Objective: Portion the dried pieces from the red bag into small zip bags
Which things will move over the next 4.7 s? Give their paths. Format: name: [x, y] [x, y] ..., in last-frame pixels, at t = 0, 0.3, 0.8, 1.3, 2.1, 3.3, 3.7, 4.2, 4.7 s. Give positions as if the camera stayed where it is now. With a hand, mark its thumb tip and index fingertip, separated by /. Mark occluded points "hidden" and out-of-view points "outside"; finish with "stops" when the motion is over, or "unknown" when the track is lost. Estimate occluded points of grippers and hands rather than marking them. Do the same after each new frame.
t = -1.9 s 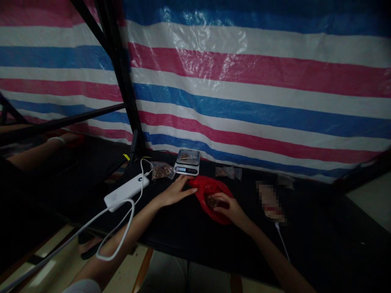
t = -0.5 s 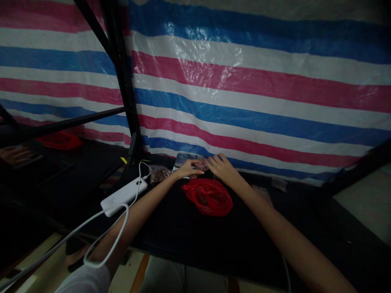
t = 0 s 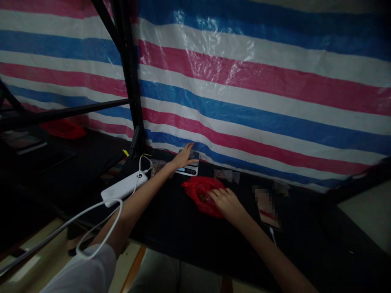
red plastic bag: [204, 195] [204, 194] [211, 204] [212, 206] stops
small clear plastic cup: [209, 196] [208, 201] [207, 208] [210, 206] [225, 197] [210, 161] [209, 198] [228, 185] [229, 191]
small zip bag of dried pieces: [191, 157] [187, 157] [187, 157] [187, 157] [191, 155] [200, 162] [191, 155] [186, 159] [186, 159]
left hand: [197, 161]/[193, 146] [203, 199]/[188, 201] [197, 210]/[198, 213] [193, 207]/[193, 207] [192, 161]/[192, 153] [204, 171]/[208, 164] [194, 159]/[194, 152] [185, 175]/[186, 166] [179, 180]/[179, 180]
right hand: [216, 200]/[207, 194] [209, 196]/[202, 193] [212, 211]/[203, 205] [211, 213]/[209, 201] [230, 204]/[226, 194] [217, 167]/[209, 158] [211, 202]/[207, 191] [227, 188]/[233, 180] [227, 193]/[230, 185]

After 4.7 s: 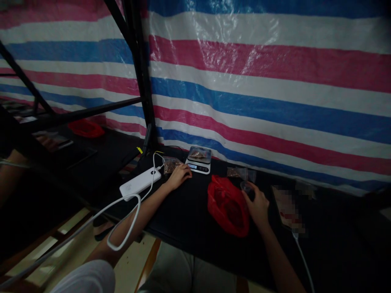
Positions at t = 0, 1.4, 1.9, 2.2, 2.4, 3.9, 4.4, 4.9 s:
red plastic bag: [228, 206] [228, 206] [230, 202] [231, 201] [231, 199] [227, 200] [223, 197] [215, 193]
small clear plastic cup: [246, 188] [247, 185] [230, 204] hidden hidden [225, 200] [225, 199] [239, 196]
small zip bag of dried pieces: [199, 155] [209, 154] [200, 153] stops
left hand: [193, 176]/[192, 176] [221, 148]/[211, 157] [220, 205]/[210, 202] [215, 200]/[215, 198] [214, 197]/[216, 197] [215, 195]/[216, 186] [209, 193]/[212, 182] [191, 170]/[190, 162]
right hand: [244, 190]/[247, 183] [246, 189]/[248, 181] [235, 209]/[229, 200] [233, 207]/[226, 197] [230, 204]/[224, 195] [225, 205]/[224, 194] [226, 205]/[225, 193] [236, 200]/[237, 188]

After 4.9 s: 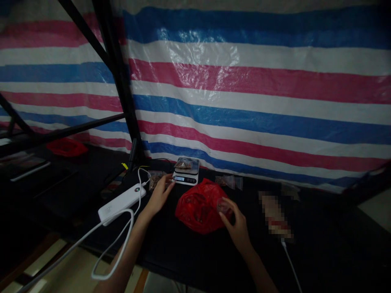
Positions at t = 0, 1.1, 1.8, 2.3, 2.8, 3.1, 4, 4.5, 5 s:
red plastic bag: [202, 207] [202, 207] [202, 207] [202, 207] [200, 207] [198, 213] [199, 212] [199, 217] [199, 217]
small clear plastic cup: [224, 208] [206, 155] [194, 160] [207, 203] [197, 214] [197, 222] [203, 218] [217, 206] [216, 168]
small zip bag of dried pieces: [185, 165] [192, 164] [191, 166] [187, 164] [186, 166] [186, 166] [186, 166] [190, 164] [202, 167]
left hand: [175, 185]/[174, 176] [193, 160]/[200, 157] [195, 164]/[199, 162] [194, 165]/[191, 154] [191, 242]/[193, 219] [185, 228]/[187, 226] [182, 245]/[186, 224] [193, 169]/[191, 156] [204, 171]/[206, 166]
right hand: [221, 213]/[222, 200] [207, 157]/[209, 148] [205, 158]/[198, 153] [215, 206]/[210, 192] [206, 215]/[197, 209] [203, 223]/[195, 216] [204, 224]/[203, 212] [217, 210]/[217, 199] [218, 176]/[217, 166]

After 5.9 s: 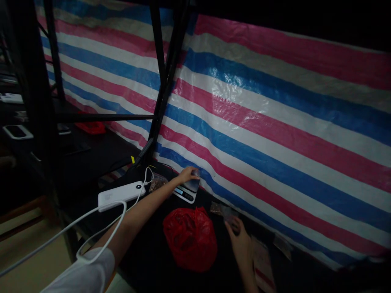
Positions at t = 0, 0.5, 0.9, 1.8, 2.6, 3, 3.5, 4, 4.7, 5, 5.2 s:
red plastic bag: [190, 238] [190, 238] [192, 238] [191, 234] [194, 224] [191, 224] [195, 234] [198, 241] stops
small clear plastic cup: [231, 221] [223, 233] [224, 230] [228, 232] [228, 232] [228, 232] [228, 232] [228, 232] [225, 230] [229, 225] [228, 226]
small zip bag of dried pieces: [194, 175] [190, 183] stops
left hand: [200, 181]/[199, 172] [187, 187]/[189, 181] [179, 250]/[183, 243] [186, 230]/[188, 230] [189, 229]/[190, 217] [172, 225]/[183, 212] [185, 245]/[198, 224] [188, 249]/[202, 233] [186, 200]/[187, 201] stops
right hand: [229, 222]/[232, 218] [221, 233]/[224, 229] [222, 232]/[228, 223] [207, 240]/[206, 246] [203, 228]/[199, 218] [198, 242]/[196, 219] [196, 242]/[198, 218] [205, 237]/[209, 219] [223, 230]/[228, 227] [225, 225]/[232, 221] [224, 225]/[230, 221]

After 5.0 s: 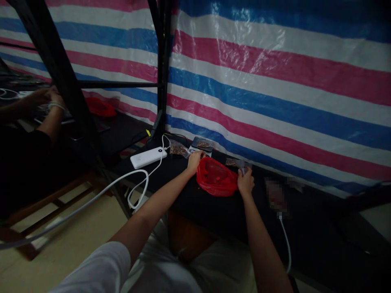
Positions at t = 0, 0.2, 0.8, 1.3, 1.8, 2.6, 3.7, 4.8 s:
small zip bag of dried pieces: [203, 145] [203, 145] [203, 145] [203, 145] [203, 145] [205, 143] [207, 142] [220, 168]
left hand: [204, 155]/[205, 156] [203, 154]/[204, 155] [200, 151]/[200, 151] [198, 150]/[200, 151] [202, 151]/[202, 152] [213, 146]/[210, 139] [214, 142]/[211, 141] [222, 155]/[219, 158]
right hand: [240, 169]/[246, 167] [239, 170]/[244, 167] [241, 168]/[249, 163] [196, 190]/[193, 185] [199, 183]/[199, 184] [216, 172]/[211, 169] [215, 177]/[208, 176] [226, 165]/[224, 163]

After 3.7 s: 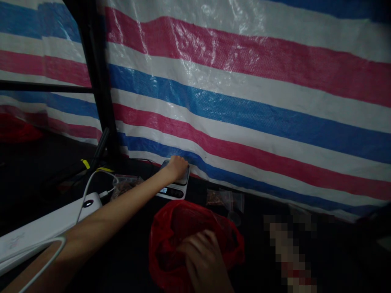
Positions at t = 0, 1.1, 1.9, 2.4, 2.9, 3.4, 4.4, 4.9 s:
red plastic bag: [194, 243] [183, 287] stops
small zip bag of dried pieces: [181, 169] [198, 226] [200, 226] [200, 226] [205, 232] [204, 235] [219, 198] [211, 207]
left hand: [188, 170]/[185, 169] [196, 210]/[194, 212] [193, 210]/[192, 209] [195, 212]/[195, 210] [202, 226]/[200, 225] [202, 235]/[201, 237] [154, 175]/[163, 183] [160, 185]/[163, 191]
right hand: [189, 251]/[176, 252] [207, 227]/[203, 217] [214, 226]/[207, 225] [215, 226]/[208, 223] [213, 228]/[208, 227] [208, 232]/[206, 235] [226, 195]/[228, 190] unknown

